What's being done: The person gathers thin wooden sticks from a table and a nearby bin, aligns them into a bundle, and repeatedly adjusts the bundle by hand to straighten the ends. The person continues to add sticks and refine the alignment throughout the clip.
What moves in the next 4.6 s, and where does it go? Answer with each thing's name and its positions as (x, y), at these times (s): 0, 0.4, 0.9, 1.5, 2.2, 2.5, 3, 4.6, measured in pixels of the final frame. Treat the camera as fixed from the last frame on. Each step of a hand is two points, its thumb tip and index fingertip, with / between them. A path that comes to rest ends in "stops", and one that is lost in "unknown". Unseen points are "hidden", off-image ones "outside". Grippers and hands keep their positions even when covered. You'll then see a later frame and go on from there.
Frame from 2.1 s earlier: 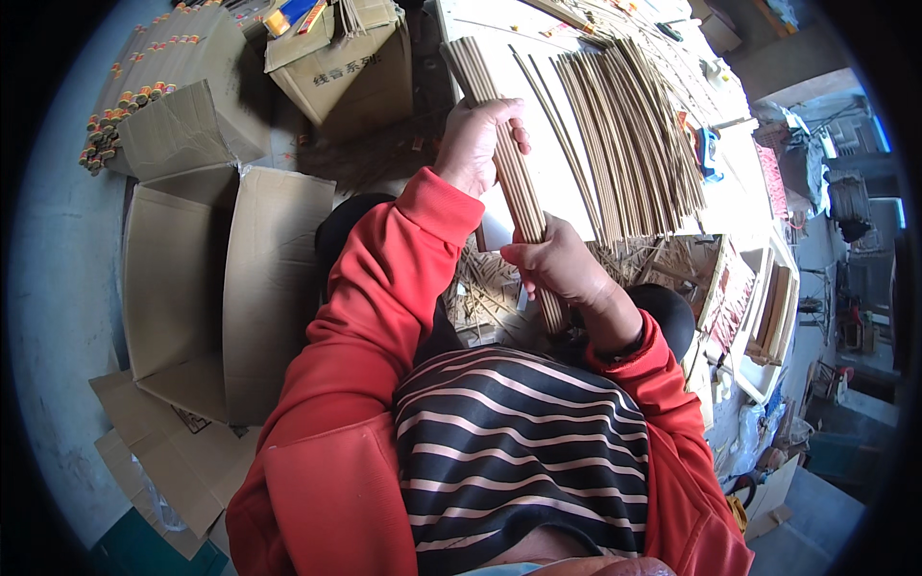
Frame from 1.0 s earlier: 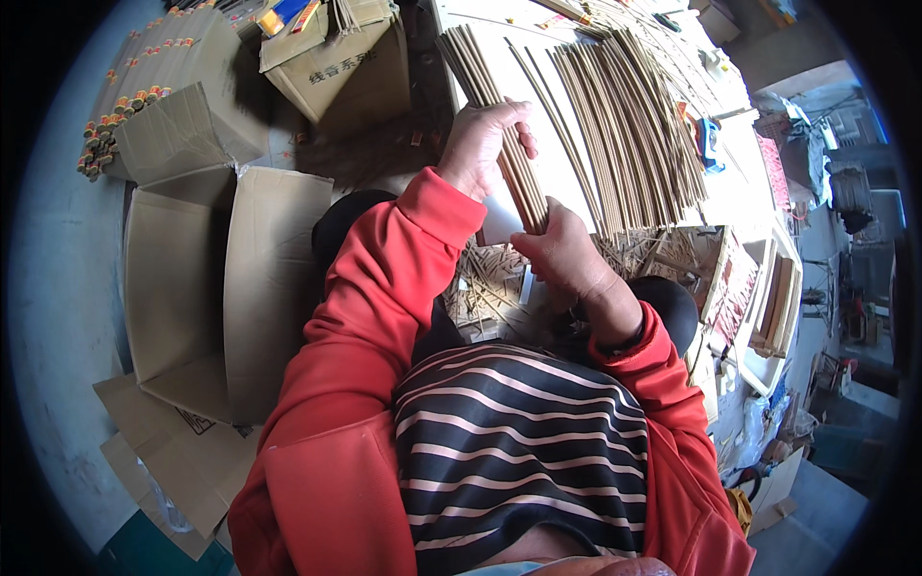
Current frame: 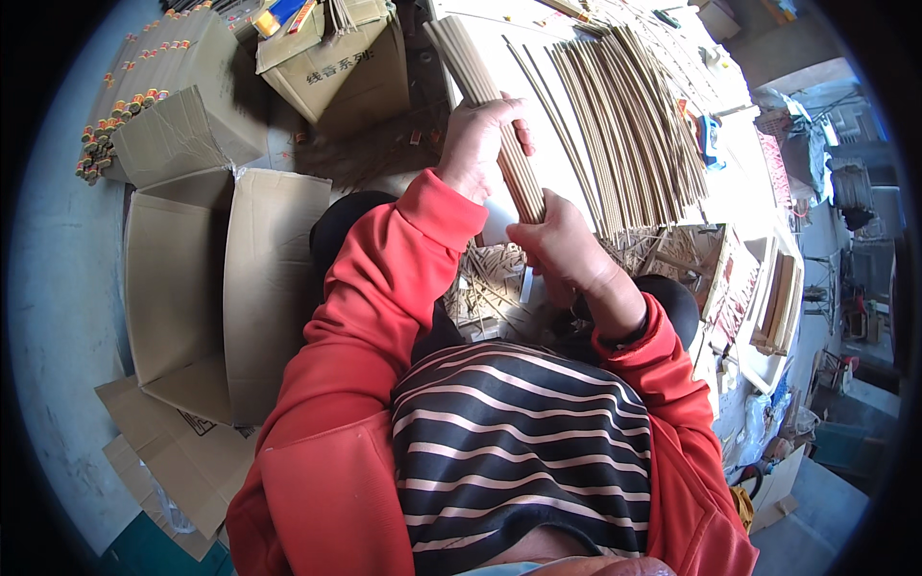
left hand: (527, 105)/(522, 104) (522, 107)/(517, 114) (519, 102)/(521, 116) (518, 99)/(517, 122) (515, 98)/(518, 112) (512, 95)/(516, 111) (499, 86)/(504, 106) (505, 94)/(503, 108)
right hand: (513, 232)/(519, 224) (510, 231)/(518, 225) (508, 237)/(517, 230) (505, 216)/(514, 212) (531, 193)/(544, 196) (531, 188)/(541, 193) (552, 188)/(568, 195) (495, 242)/(504, 239)

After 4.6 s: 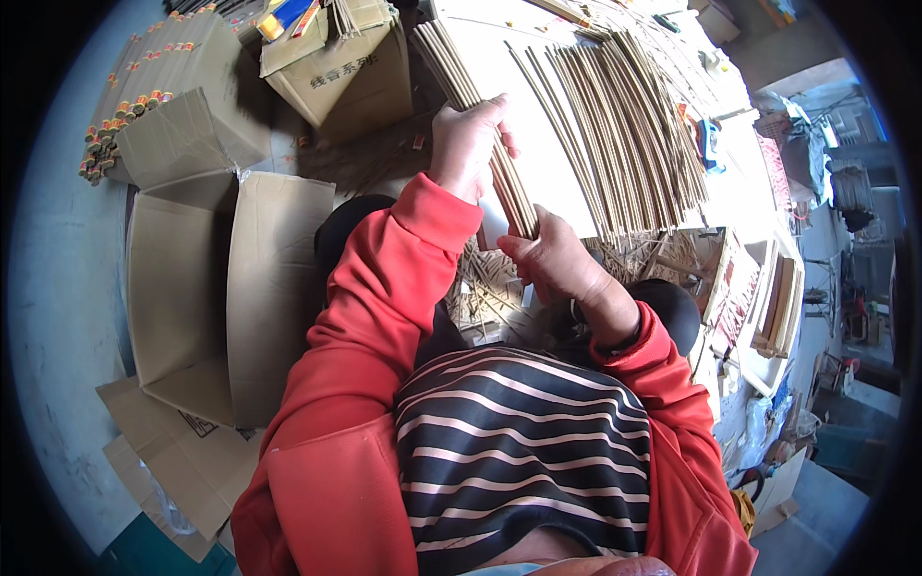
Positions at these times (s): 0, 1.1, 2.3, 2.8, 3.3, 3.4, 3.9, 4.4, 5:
bundle of thin wooden sticks: (498, 161) (502, 161) (502, 145) (427, 121) (490, 135) (498, 140) (494, 163) (499, 159) (500, 155)
single thin wooden stick: hidden hidden (513, 152) (599, 213) (608, 126) stops
left hand: (508, 99)/(507, 112) (504, 94)/(499, 109) (518, 103)/(517, 117) (403, 63)/(402, 83) (495, 89)/(489, 102) (507, 96)/(502, 105) (479, 75)/(476, 95) (494, 88)/(488, 102) (515, 108)/(515, 122)
right hand: (498, 246)/(507, 243) (502, 248)/(513, 243) (537, 197)/(552, 204) (635, 264)/(640, 263) (607, 144)/(626, 134) (557, 174)/(568, 168) (501, 252)/(511, 246) (504, 247)/(516, 244) (509, 230)/(523, 227)

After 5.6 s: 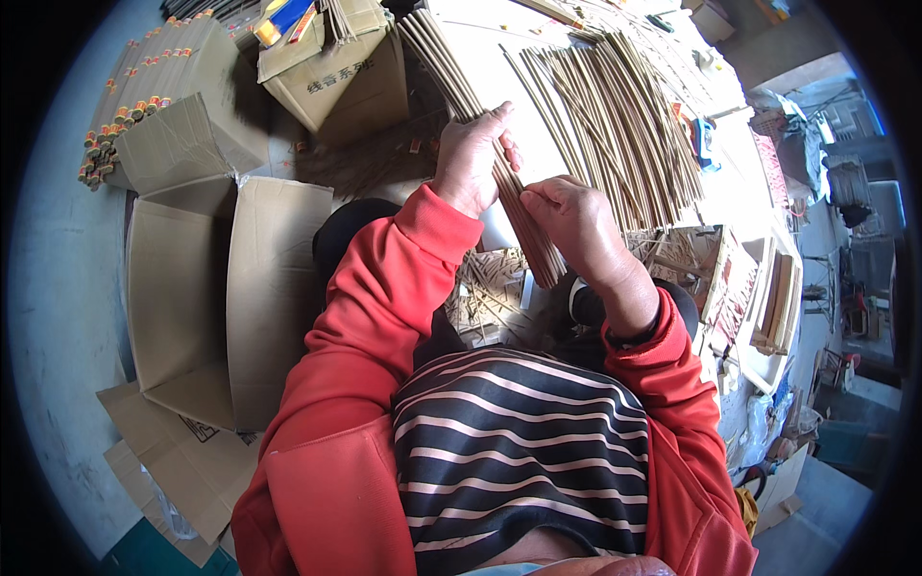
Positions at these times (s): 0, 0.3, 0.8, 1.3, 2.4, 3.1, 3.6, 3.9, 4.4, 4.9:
bundle of thin wooden sticks: (491, 147) (487, 144) (438, 123) (495, 142) (484, 152) (488, 149) (495, 148) (494, 147) (488, 170) (479, 171)
single thin wooden stick: (503, 156) (503, 154) (626, 184) hidden hidden hidden hidden hidden hidden hidden
left hand: (506, 105)/(510, 128) (491, 97)/(493, 118) (426, 69)/(421, 91) (502, 94)/(496, 119) (487, 90)/(481, 107) (497, 96)/(485, 114) (510, 104)/(507, 124) (495, 95)/(504, 118) (450, 69)/(459, 88) (447, 82)/(442, 93)
right hand: (528, 200)/(534, 197) (536, 200)/(546, 204) (636, 212)/(642, 216) (508, 219)/(507, 227) (497, 214)/(516, 213) (499, 228)/(508, 228) (507, 207)/(524, 202) (498, 230)/(508, 229) (517, 266)/(527, 268) (522, 242)/(535, 235)

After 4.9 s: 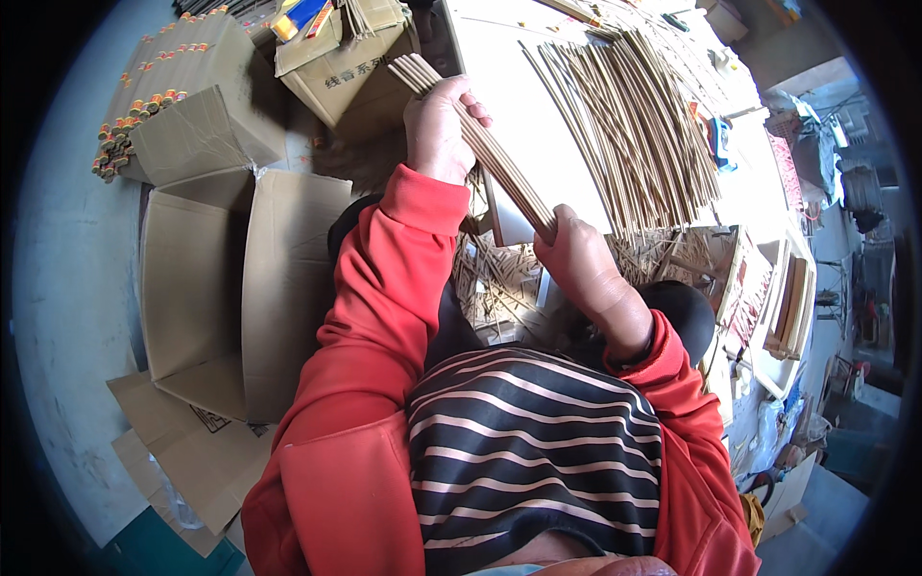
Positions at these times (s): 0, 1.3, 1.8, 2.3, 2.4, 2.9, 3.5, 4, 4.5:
bundle of thin wooden sticks: (498, 166) (499, 202) (512, 205) (500, 194) (499, 193) (504, 184) (508, 193) stops
left hand: (467, 76)/(462, 87) (499, 128)/(496, 154) (510, 136)/(505, 164) (499, 130)/(500, 153) (500, 130)/(503, 152) (509, 141)/(509, 139) (500, 171)/(519, 124) (486, 177)/(521, 123) (504, 169)/(520, 118)
right hand: (541, 237)/(554, 230) (511, 285)/(516, 276) (508, 284)/(513, 283) (503, 282)/(512, 280) (511, 268)/(528, 263) (520, 267)/(538, 257) (515, 284)/(518, 268) (552, 240)/(520, 262) (560, 234)/(525, 267)

